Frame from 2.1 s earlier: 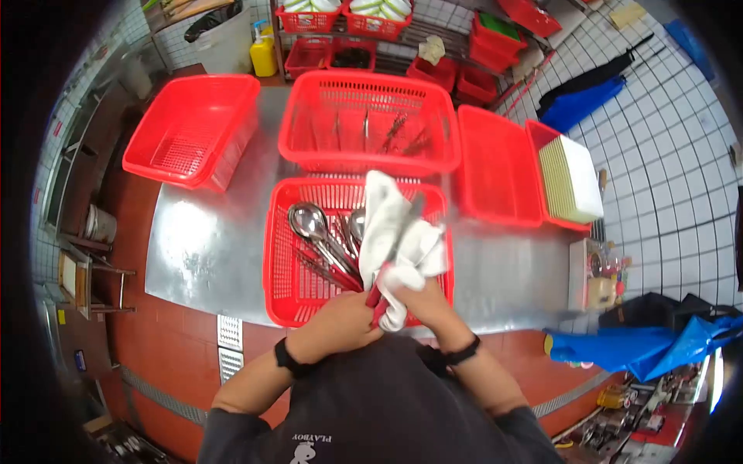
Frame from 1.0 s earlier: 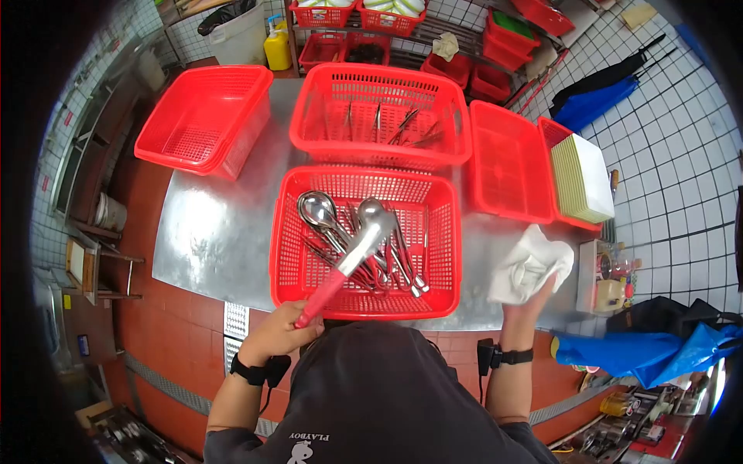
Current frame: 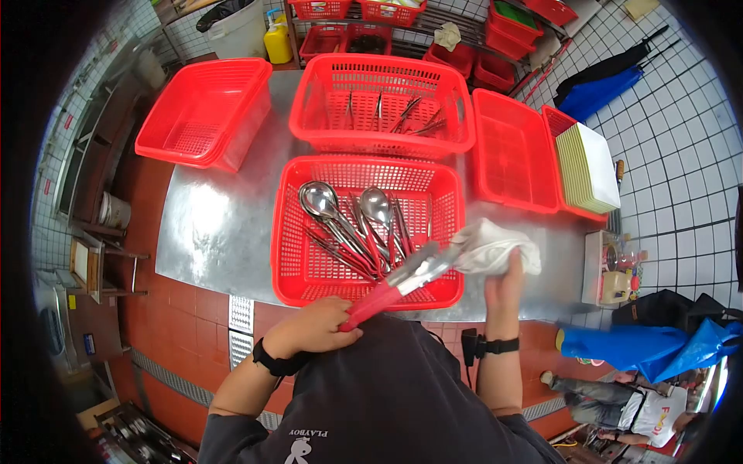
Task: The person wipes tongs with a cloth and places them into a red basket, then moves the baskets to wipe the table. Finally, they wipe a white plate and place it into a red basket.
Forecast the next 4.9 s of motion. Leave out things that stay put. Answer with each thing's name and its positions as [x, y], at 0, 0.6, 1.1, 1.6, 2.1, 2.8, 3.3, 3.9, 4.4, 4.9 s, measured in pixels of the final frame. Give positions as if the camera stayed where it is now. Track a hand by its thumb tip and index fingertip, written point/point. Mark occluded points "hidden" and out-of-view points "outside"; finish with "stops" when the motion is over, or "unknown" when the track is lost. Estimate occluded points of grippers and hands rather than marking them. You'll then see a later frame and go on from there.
white cloth: [496, 248] [494, 262] [459, 263] [527, 291] [502, 288] [500, 287] [493, 258] [490, 252] stops
red-handled steel tongs: [397, 284] [355, 244] [406, 291] [330, 246] [354, 243] stops
left hand: [362, 338]/[347, 332] [345, 303]/[334, 301] [370, 335]/[352, 331] [330, 297]/[316, 301] [358, 286]/[352, 264] [332, 285]/[329, 279] stops
right hand: [511, 247]/[509, 235] [504, 267]/[504, 250] [457, 260]/[456, 245] [527, 277]/[528, 273] [480, 289]/[488, 289] [476, 290]/[489, 285] [538, 273]/[532, 261] [627, 363]/[628, 304] [656, 360]/[654, 356] [652, 304]/[645, 324]

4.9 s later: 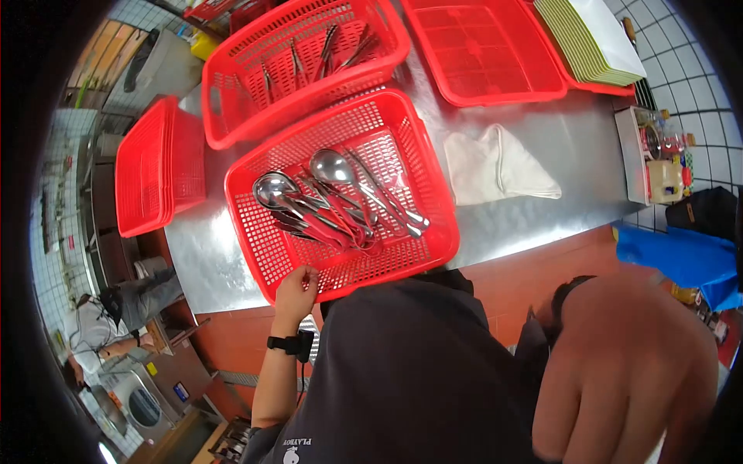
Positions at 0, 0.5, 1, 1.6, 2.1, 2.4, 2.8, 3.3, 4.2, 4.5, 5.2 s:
white cloth: [497, 166] [497, 166] [497, 166] [497, 166] [497, 166] [497, 166] [497, 166] [500, 171] [399, 205] [442, 201] [412, 225]
red-handled steel tongs: hidden hidden [344, 58] [344, 58] [344, 58] [340, 57] [329, 57] [211, 257] [434, 239] [415, 223] [451, 247]
left hand: [315, 278]/[314, 275] [313, 277]/[312, 275] [281, 185]/[281, 179] [316, 83]/[316, 94] [317, 87]/[318, 90] [315, 79]/[312, 83] [300, 61]/[289, 69] [241, 269]/[256, 249] [364, 309]/[384, 286] [357, 301]/[373, 273] [368, 310]/[386, 296]

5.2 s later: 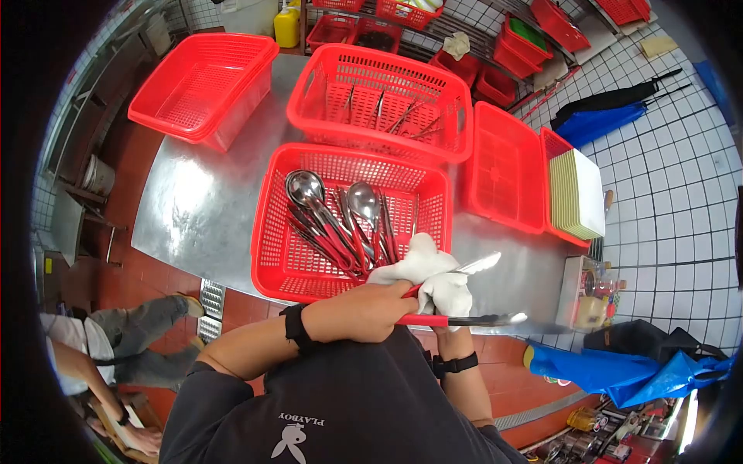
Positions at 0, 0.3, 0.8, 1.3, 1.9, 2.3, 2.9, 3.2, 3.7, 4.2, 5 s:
white cloth: [427, 274] [462, 269] [488, 269] [454, 284] [486, 287] [486, 313] [465, 309] stops
red-handled steel tongs: [447, 299] [449, 301] [431, 305] [414, 280] [410, 288] [303, 218] [360, 238] stops
red-handled steel tongs: hidden hidden hidden hidden hidden [414, 127] [414, 127] [414, 127] [414, 127] [411, 134] [359, 27]
left hand: [391, 318]/[408, 312] [389, 314]/[403, 309] [369, 315]/[382, 310] [356, 304]/[371, 290] [361, 314]/[370, 300] [304, 274]/[304, 259] [360, 288]/[371, 263] [348, 272]/[357, 260] [366, 154]/[373, 146] [402, 148]/[394, 157] [340, 0]/outside
right hand: [422, 292]/[425, 291] [469, 265]/[465, 274] [498, 263]/[495, 261] [460, 307]/[465, 298] [511, 273]/[506, 265] [496, 301]/[500, 296] [464, 296]/[473, 295] [464, 296]/[471, 293] [459, 302]/[463, 300] [468, 299]/[467, 298] [461, 296]/[466, 293]

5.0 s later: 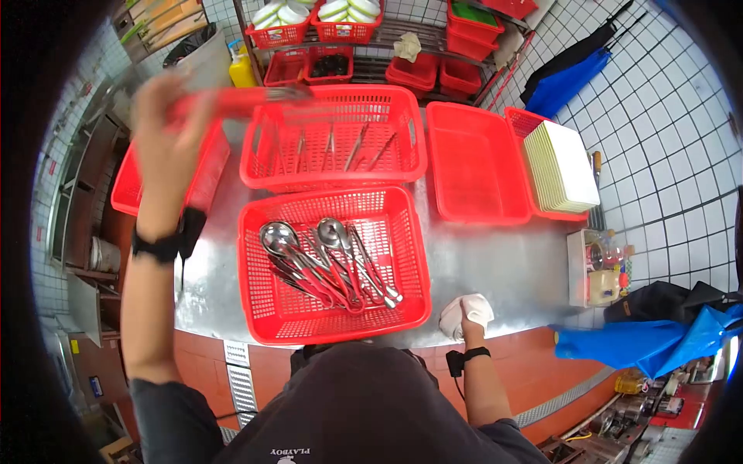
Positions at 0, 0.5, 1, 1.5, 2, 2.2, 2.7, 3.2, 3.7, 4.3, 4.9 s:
white cloth: [466, 314] [467, 313] [439, 282] [378, 285] [461, 286] [415, 311] [439, 304] [475, 292] [469, 292] stops
red-handled steel tongs: [241, 101] [222, 301] [315, 282] [392, 320] [344, 312] [345, 292] [373, 333] [279, 277] [323, 268] [346, 268] [346, 268]
left hand: [205, 94]/[181, 76] [263, 364]/[272, 326] [309, 355]/[319, 325] [337, 368]/[345, 336] [304, 363]/[309, 332] [314, 352]/[313, 319] [335, 376]/[333, 345] [286, 324]/[276, 310] [325, 305]/[307, 288] [327, 211]/[325, 205] [334, 181]/[329, 184]
right hand: [461, 302]/[466, 298] [458, 303]/[469, 293] [453, 297]/[442, 282] [393, 294]/[393, 292] [468, 285]/[479, 263] [412, 318]/[427, 277] [441, 284]/[463, 259] [464, 301]/[472, 291] [423, 311]/[440, 293] [422, 310]/[436, 290] [422, 301]/[440, 279]

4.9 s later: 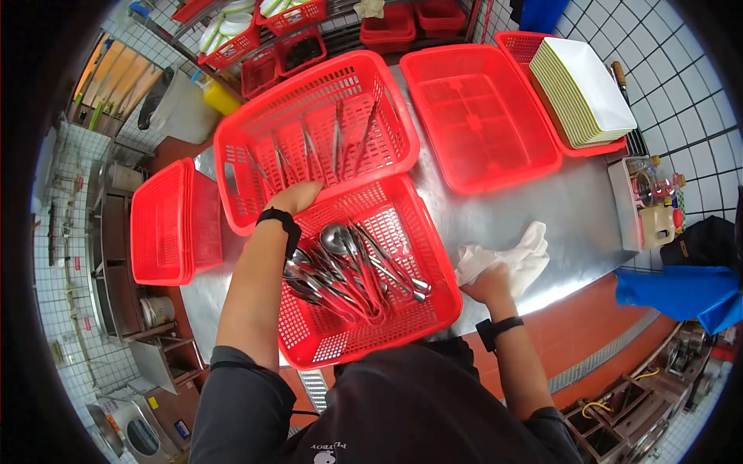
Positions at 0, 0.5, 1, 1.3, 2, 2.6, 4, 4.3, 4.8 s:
white cloth: [507, 261] [509, 259] [507, 260] [509, 260] [510, 260] [512, 256] [375, 354] [405, 313] [521, 248]
red-handled steel tongs: [296, 162] [296, 162] [296, 162] [293, 166] [279, 170] [130, 370] [335, 367] [344, 365] [286, 343]
left hand: [321, 187]/[320, 188] [320, 183]/[320, 192] [319, 183]/[317, 191] [321, 187]/[318, 190] [297, 178]/[291, 168] [131, 318]/[118, 319] [348, 403]/[346, 379] [344, 395]/[343, 380] [308, 385]/[306, 366]
right hand: [458, 284]/[474, 254] [458, 285]/[477, 253] [454, 287]/[475, 259] [457, 287]/[480, 255] [461, 287]/[482, 256] [463, 282]/[489, 257] [353, 312]/[349, 299] [403, 280]/[402, 260] [547, 252]/[531, 243]

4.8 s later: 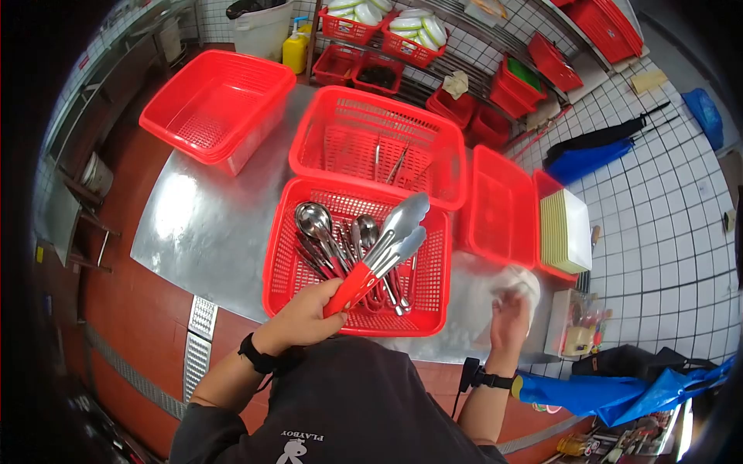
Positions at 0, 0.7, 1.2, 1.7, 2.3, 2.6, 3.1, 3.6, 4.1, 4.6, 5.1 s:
white cloth: [513, 292] [497, 363] [490, 358] [490, 362] [455, 362] [449, 362] [462, 356] [444, 355] [444, 356] [450, 348] [485, 342]
red-handled steel tongs: [371, 264] [377, 256] [403, 278] [439, 366] [437, 362] [408, 343] [432, 330] [431, 325] [426, 331] [429, 317] [411, 327]
left hand: [345, 320]/[354, 300] [356, 312]/[365, 285] [373, 331]/[383, 313] [398, 360]/[401, 347] [408, 364]/[410, 350] [406, 334]/[402, 327] [410, 350]/[400, 318] [409, 359]/[392, 317] [402, 365]/[387, 328] [393, 348]/[390, 323] [370, 347]/[378, 317]
right hand: [529, 299]/[521, 291] [530, 338]/[525, 335] [471, 359]/[479, 348] [484, 328]/[473, 333] [413, 368]/[423, 342] [403, 366]/[417, 357] [419, 352]/[437, 327] [416, 346]/[404, 337] [408, 361]/[398, 355] [425, 334]/[417, 327] [461, 328]/[468, 317]

